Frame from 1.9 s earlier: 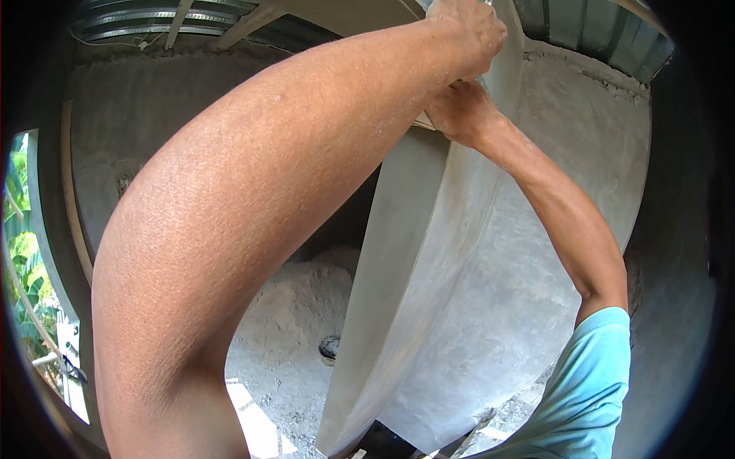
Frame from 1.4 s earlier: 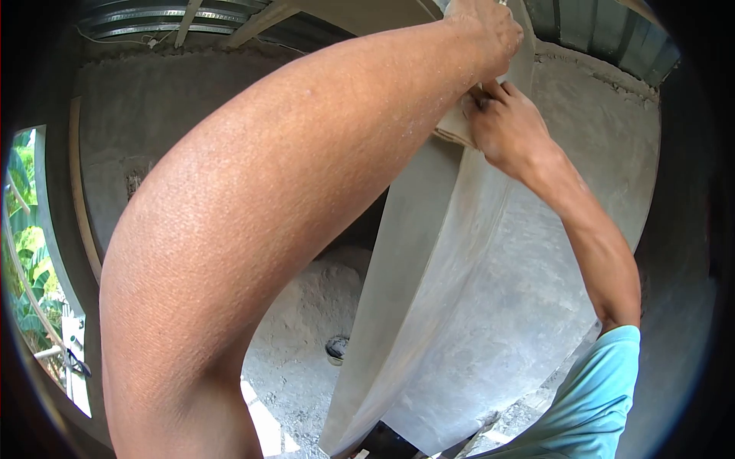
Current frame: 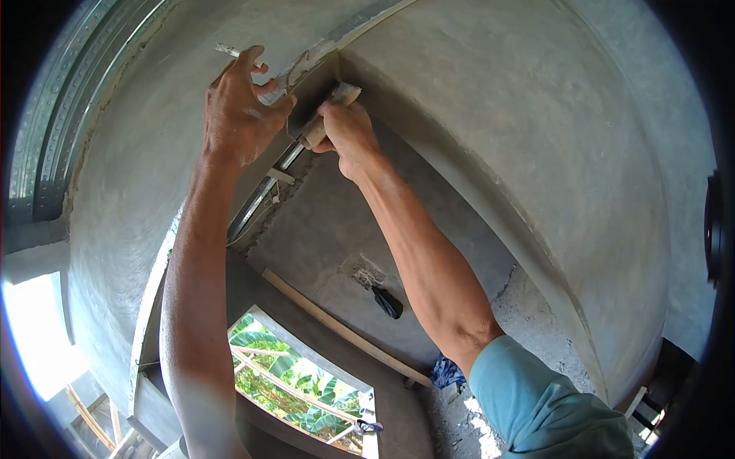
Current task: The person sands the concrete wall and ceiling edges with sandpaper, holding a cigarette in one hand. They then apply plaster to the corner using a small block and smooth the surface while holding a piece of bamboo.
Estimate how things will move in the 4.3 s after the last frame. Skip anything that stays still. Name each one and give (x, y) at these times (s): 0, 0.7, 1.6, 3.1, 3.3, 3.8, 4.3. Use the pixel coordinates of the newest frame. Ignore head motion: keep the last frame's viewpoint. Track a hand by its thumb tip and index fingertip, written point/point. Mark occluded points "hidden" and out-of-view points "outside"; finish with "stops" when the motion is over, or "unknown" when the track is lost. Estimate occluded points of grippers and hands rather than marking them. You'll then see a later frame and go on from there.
folded sandpaper pad: (330, 114) (325, 148) (328, 96) (329, 94) (334, 146) (329, 101) (332, 105)
right hand: (317, 104)/(315, 104) (326, 151)/(328, 139) (327, 112)/(326, 90) (320, 110)/(329, 79) (331, 167)/(329, 137) (318, 132)/(333, 86) (328, 132)/(343, 81)

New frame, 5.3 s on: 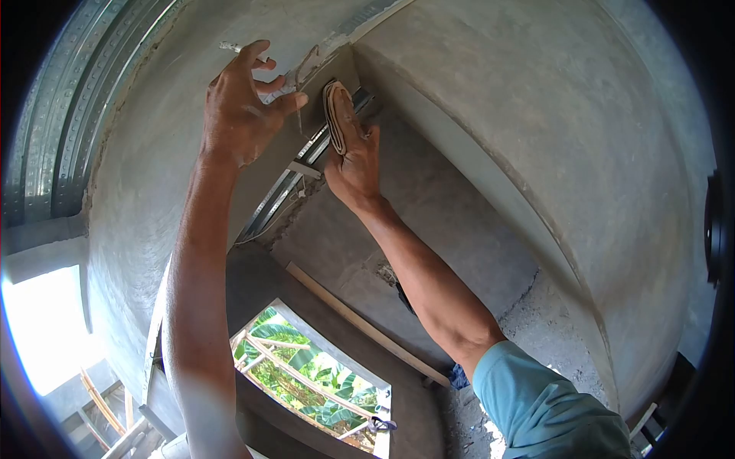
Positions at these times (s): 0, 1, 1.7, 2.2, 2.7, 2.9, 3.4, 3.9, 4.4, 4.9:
folded sandpaper pad: (334, 117) (365, 145) (354, 120) (403, 237) (367, 335) (356, 364) (214, 359) (179, 314) (280, 301) (182, 347)
cigarette: (233, 47) (232, 47) (231, 48) hidden hidden hidden hidden hidden (148, 423) (148, 426)
right hand: (339, 146)/(337, 96) (367, 170)/(361, 125) (357, 149)/(355, 104) (405, 253)/(398, 226) unknown

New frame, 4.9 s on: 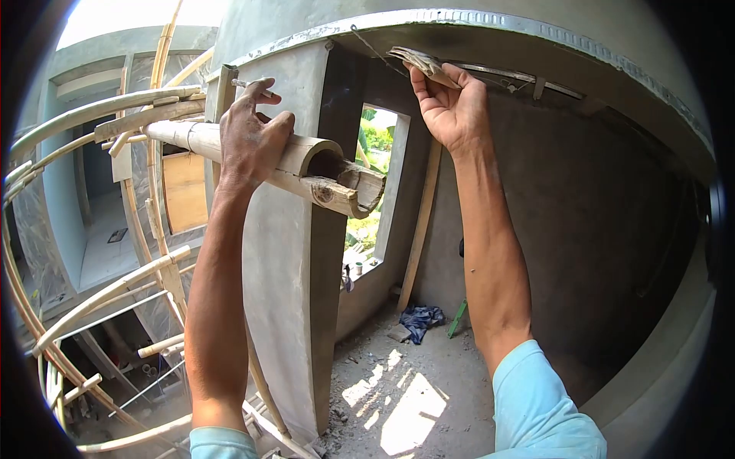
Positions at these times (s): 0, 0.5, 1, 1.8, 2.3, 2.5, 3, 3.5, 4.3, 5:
folded sandpaper pad: (425, 67) (397, 40) (638, 206) (456, 310) (469, 282) (454, 258) (427, 185) (388, 90) (391, 74) (422, 94)
left hand: (284, 119)/(270, 85) (284, 118)/(270, 85) (284, 118)/(271, 86) (342, 27)/outside (355, 32)/outside (356, 28)/outside (352, 23)/outside (349, 22)/outside (349, 26)/(368, 0) (350, 28)/(362, 20)
right hand: (448, 68)/(434, 61) (420, 42)/(405, 35) (639, 228)/(626, 180) (470, 313)/(464, 307) (482, 284)/(477, 280) (470, 261)/(462, 256) (430, 187)/(428, 183) (391, 85)/(396, 85) (389, 67)/(394, 64) (423, 80)/(428, 75)

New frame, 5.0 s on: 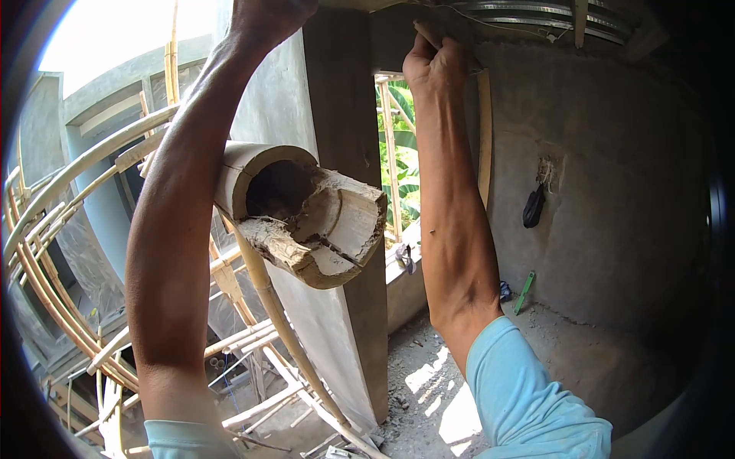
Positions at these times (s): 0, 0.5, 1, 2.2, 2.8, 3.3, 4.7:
folded sandpaper pad: (446, 44) (378, 33) (371, 21) (356, 20) (383, 36) (336, 12) (430, 100)
right hand: (442, 25)/(446, 18) (390, 28)/(388, 19) (372, 11)/(378, 3) (364, 20)/(371, 11) (385, 49)/(386, 39) (336, 31)/(348, 30) (435, 103)/(440, 98)

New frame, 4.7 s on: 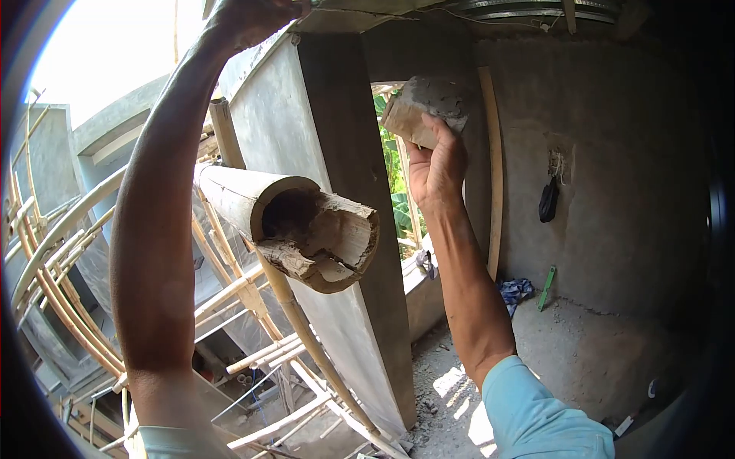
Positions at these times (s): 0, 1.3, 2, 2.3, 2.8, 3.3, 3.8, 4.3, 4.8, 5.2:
folded sandpaper pad: (425, 112) (388, 34) (371, 38) (375, 30) (364, 40) (396, 46) (345, 39) (341, 33) (347, 41) (349, 31)
right hand: (429, 115)/(435, 109) (398, 27)/(400, 17) (371, 25)/(374, 25) (392, 26)/(385, 21) (366, 31)/(359, 26) (398, 34)/(388, 26) (338, 31)/(333, 26) (332, 24)/(332, 16) (336, 35)/(337, 29) (339, 24)/(340, 17)

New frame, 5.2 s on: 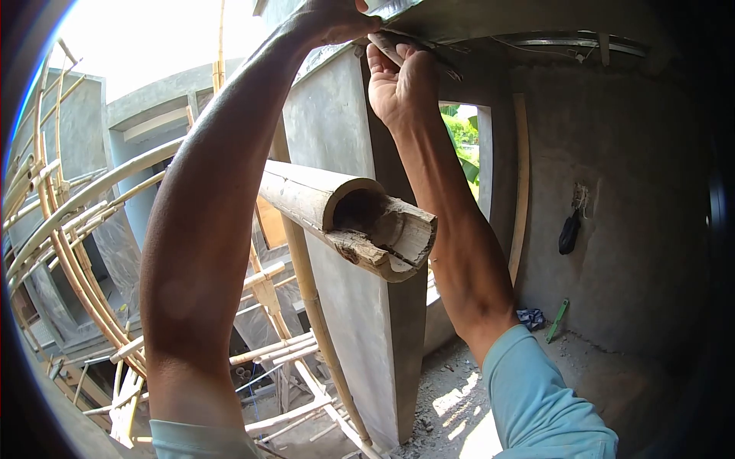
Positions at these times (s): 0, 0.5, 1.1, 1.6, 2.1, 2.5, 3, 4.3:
folded sandpaper pad: (411, 53) (416, 57) (414, 64) (446, 80) (463, 67) (450, 76) (475, 332) outside
left hand: (375, 20)/outside (372, 19)/outside (373, 20)/outside (377, 21)/outside (375, 22)/outside (377, 22)/outside (374, 21)/outside (333, 38)/(327, 16)
right hand: (403, 45)/(404, 38) (405, 48)/(403, 41) (407, 57)/(404, 50) (445, 70)/(439, 64) (462, 67)/(462, 57) (451, 75)/(444, 68) (472, 338)/(468, 330) outside

